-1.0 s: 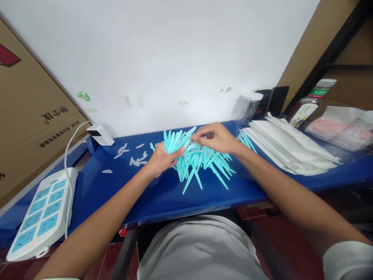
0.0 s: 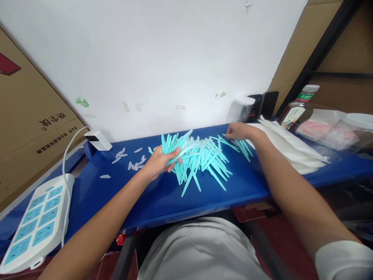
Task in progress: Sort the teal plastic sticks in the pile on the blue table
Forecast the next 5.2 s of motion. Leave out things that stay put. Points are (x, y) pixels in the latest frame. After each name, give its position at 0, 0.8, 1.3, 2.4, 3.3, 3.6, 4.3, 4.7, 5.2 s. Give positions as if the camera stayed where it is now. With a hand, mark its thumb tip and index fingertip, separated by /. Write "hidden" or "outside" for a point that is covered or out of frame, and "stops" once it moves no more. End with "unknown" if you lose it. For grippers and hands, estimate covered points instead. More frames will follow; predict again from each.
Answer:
clear plastic cap: hidden hidden hidden hidden (212, 128) (191, 135) (191, 137) (189, 142) hidden
right hand: (224, 138)/(230, 138) (193, 137)/(195, 137) (188, 142)/(190, 141) (229, 138)/(231, 137) (209, 125)/(212, 127) (195, 136)/(191, 136) (192, 138)/(191, 139) (187, 143)/(190, 142) (216, 122)/(219, 126)

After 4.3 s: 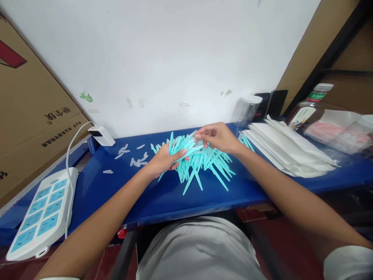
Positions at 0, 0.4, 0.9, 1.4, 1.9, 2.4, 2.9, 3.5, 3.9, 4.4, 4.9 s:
bundle of teal plastic sticks: (182, 146) (182, 147) (180, 146) (182, 147) (183, 148) (184, 148) (187, 152) (190, 155) (189, 152) stops
clear plastic cap: hidden hidden hidden hidden hidden hidden (195, 130) (186, 140) (185, 141) hidden hidden
left hand: (190, 150)/(187, 155) (191, 151)/(188, 152) (190, 151)/(182, 153) (190, 152)/(185, 153) (189, 152)/(184, 154) (190, 152)/(185, 155) (195, 159)/(189, 160) (199, 164)/(192, 168) (198, 161)/(191, 165) (196, 159)/(188, 160) (195, 160)/(188, 161)
right hand: (195, 137)/(194, 138) (190, 142)/(194, 142) (220, 122)/(223, 125) (234, 133)/(239, 131) (234, 139)/(239, 140) (236, 138)/(239, 140) (197, 124)/(198, 126) (186, 137)/(188, 136) (187, 141)/(186, 141) (235, 132)/(238, 133) (223, 125)/(227, 128)

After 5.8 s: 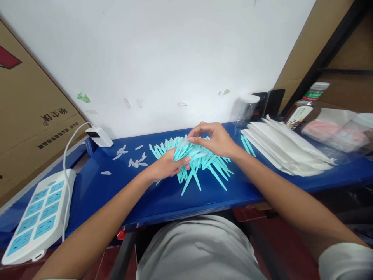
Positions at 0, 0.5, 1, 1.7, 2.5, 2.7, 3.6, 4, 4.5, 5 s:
bundle of teal plastic sticks: (186, 152) (187, 153) (187, 155) (188, 158) (185, 158) (186, 157) (186, 154) (186, 150) (186, 146) (121, 118)
left hand: (194, 159)/(190, 160) (194, 160)/(189, 162) (195, 162)/(190, 164) (195, 167)/(189, 172) (197, 165)/(193, 163) (197, 166)/(194, 160) (197, 164)/(190, 161) (192, 158)/(185, 160) (192, 153)/(185, 156) (135, 116)/(131, 125)
right hand: (189, 139)/(189, 139) (188, 141)/(188, 140) (187, 144)/(189, 145) (189, 146)/(190, 148) (186, 155)/(185, 147) (188, 152)/(187, 147) (190, 143)/(190, 145) (189, 141)/(192, 144) (198, 126)/(197, 128) (149, 164)/(154, 151)

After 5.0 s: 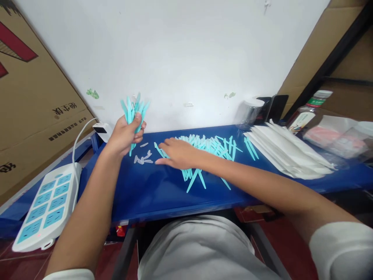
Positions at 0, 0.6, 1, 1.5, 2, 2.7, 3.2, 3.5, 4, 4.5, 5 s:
bundle of teal plastic sticks: (133, 114) (131, 116) (135, 116) (135, 114) (132, 113) (160, 126) (182, 141) (184, 144) (185, 145) (187, 147) (189, 148)
handful of clear plastic caps: (143, 159) hidden hidden hidden hidden hidden (240, 142) stops
left hand: (147, 114)/(141, 122) (144, 113)/(139, 120) (148, 115)/(141, 122) (149, 115)/(143, 123) (144, 114)/(140, 121) (171, 128)/(164, 136) (191, 146)/(181, 152) (192, 149)/(186, 154) (193, 150)/(186, 153) (194, 152)/(187, 155) (195, 154)/(189, 162)
right hand: (156, 161)/(160, 148) (134, 156)/(136, 156) (134, 158)/(137, 158) (132, 155)/(134, 157) (136, 160)/(136, 160) (228, 127)/(233, 132) (231, 134)/(235, 138) (231, 131)/(236, 134) (227, 142)/(230, 140) (225, 144)/(229, 143) (208, 130)/(202, 131)

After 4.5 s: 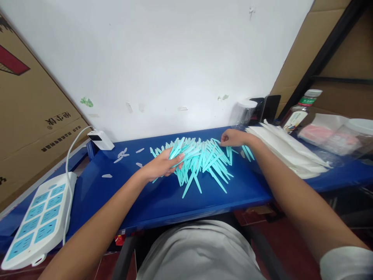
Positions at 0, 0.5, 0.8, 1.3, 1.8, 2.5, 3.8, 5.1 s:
bundle of teal plastic sticks: (180, 151) (183, 152) (184, 153) (184, 154) (185, 156) (185, 157) (185, 158) (183, 153)
clear plastic cap: hidden (195, 136) (193, 141) (193, 142) (193, 144) hidden hidden hidden
left hand: (187, 156)/(181, 159) (189, 158)/(183, 166) (190, 160)/(184, 171) (191, 160)/(185, 171) (192, 164)/(186, 174) (191, 165)/(185, 177) (193, 165)/(186, 174) (191, 161)/(182, 164)
right hand: (221, 146)/(224, 145) (200, 133)/(195, 134) (196, 140)/(194, 140) (195, 141)/(193, 141) (196, 144)/(193, 143) (195, 148)/(192, 144) (190, 157)/(189, 158) (226, 143)/(232, 144)

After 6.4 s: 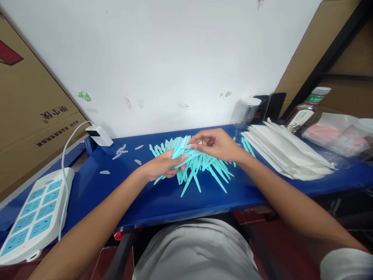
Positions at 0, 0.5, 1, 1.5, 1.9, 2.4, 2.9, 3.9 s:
right hand: (192, 147)/(189, 145) (191, 150)/(190, 148) (189, 150)/(186, 151) (187, 150)/(187, 151) (187, 152)/(186, 151) (187, 155)/(187, 153) (200, 143)/(201, 141) (201, 143)/(200, 143)

